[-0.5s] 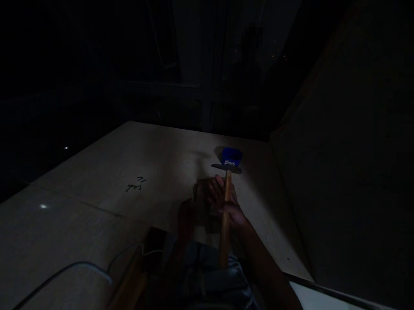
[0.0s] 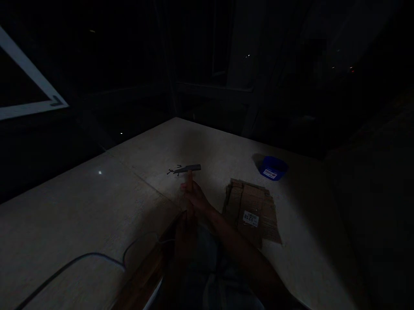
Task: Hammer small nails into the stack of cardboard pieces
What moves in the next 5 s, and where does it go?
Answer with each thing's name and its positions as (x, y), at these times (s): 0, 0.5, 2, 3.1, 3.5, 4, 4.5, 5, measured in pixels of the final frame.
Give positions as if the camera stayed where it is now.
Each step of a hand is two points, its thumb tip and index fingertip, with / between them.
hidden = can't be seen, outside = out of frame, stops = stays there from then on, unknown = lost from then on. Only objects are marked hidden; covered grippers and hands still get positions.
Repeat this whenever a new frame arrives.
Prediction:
wooden-handled hammer: (190, 188) (171, 199) (208, 207) (212, 193) (233, 183) (233, 179) (233, 183) (238, 186)
bunch of small black nails: (175, 170) (175, 170) (175, 170) (175, 170) (178, 169) (181, 168) (177, 181) (174, 183)
right hand: (184, 195)/(184, 187) (165, 211)/(171, 194) unknown

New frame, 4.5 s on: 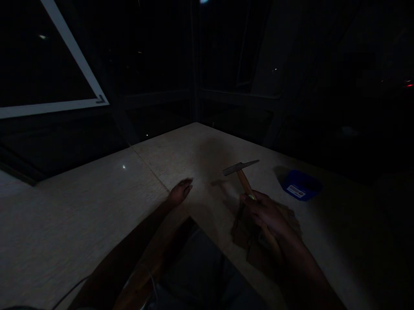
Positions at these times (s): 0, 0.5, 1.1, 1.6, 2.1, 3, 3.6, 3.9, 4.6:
wooden-handled hammer: (250, 193) (256, 197) (263, 196) (286, 195) (323, 237) (307, 233) (310, 237) stops
small black nail: hidden hidden hidden (208, 184) (232, 193) (285, 215) stops
right hand: (239, 195)/(247, 203) (245, 196)/(251, 207) (254, 194)/(247, 189) (277, 192)/(268, 191) (315, 221)/(299, 218) (300, 223)/(289, 219) (303, 223)/(290, 219) (303, 224)/(291, 220) (299, 225)/(290, 220)

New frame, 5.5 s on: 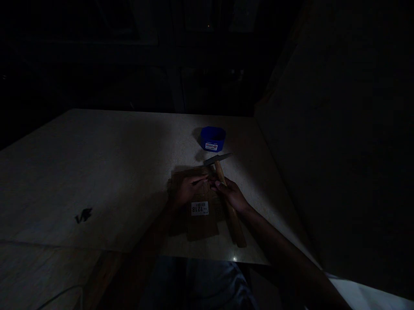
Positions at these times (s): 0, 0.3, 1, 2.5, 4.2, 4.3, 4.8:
wooden-handled hammer: (225, 188) (231, 181) (222, 189) (226, 186) (231, 190) stops
right hand: (215, 182)/(211, 179) (222, 178)/(222, 184) (223, 191)/(221, 202) (225, 187)/(225, 197) (224, 198)/(222, 192) stops

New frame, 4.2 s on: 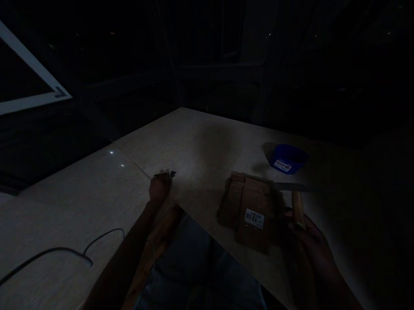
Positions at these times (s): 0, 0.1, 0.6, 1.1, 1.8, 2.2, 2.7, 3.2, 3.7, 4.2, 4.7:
wooden-handled hammer: (299, 217) (300, 217) (302, 219) (311, 227) (291, 223) (290, 222) (290, 222) (290, 222) (299, 217) (286, 212) (290, 214)
right hand: (288, 219)/(285, 214) (289, 221)/(284, 216) (292, 221)/(288, 217) (298, 218)/(295, 215) (282, 217)/(279, 213) (278, 216)/(278, 213) (278, 217)/(278, 211) (279, 218)/(278, 210) (291, 212)/(286, 215) (284, 215)/(275, 214) (284, 214)/(276, 212)

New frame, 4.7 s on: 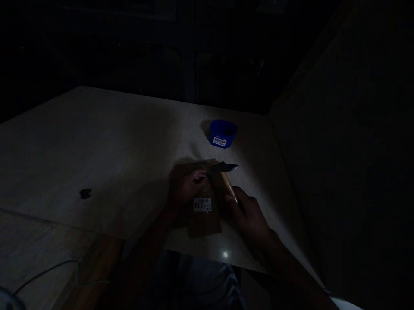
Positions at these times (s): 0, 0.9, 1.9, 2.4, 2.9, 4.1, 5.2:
wooden-handled hammer: (230, 191) (226, 188) (225, 188) (229, 189) (227, 202) (228, 204) (230, 204)
left hand: (206, 179)/(207, 172) (205, 179)/(207, 171) (207, 177)/(208, 177) (205, 177)/(208, 174) (204, 177)/(207, 176) (208, 177)/(211, 176) (203, 201)/(197, 178)

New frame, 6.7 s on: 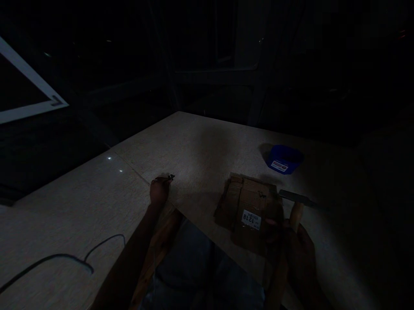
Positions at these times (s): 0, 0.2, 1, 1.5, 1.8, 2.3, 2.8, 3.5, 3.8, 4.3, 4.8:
wooden-handled hammer: (293, 227) (293, 227) (292, 228) (280, 230) stops
left hand: (170, 180)/(171, 180) (168, 181)/(170, 183) (167, 179)/(169, 180) (246, 183)/(245, 181) (258, 191)/(261, 191) (258, 194)/(262, 192) (256, 195)/(258, 194) (257, 193)/(259, 192) (255, 193)/(260, 192) (256, 193)/(256, 186) (255, 194)/(256, 188)
right hand: (281, 219)/(276, 224) (281, 220)/(276, 223) (280, 220)/(275, 224) (276, 219)/(267, 216) (275, 218)/(267, 216) (275, 217)/(268, 218) (274, 219)/(267, 217) (273, 219)/(267, 217) (274, 218)/(267, 216) (274, 218)/(267, 217) (274, 218)/(268, 219)

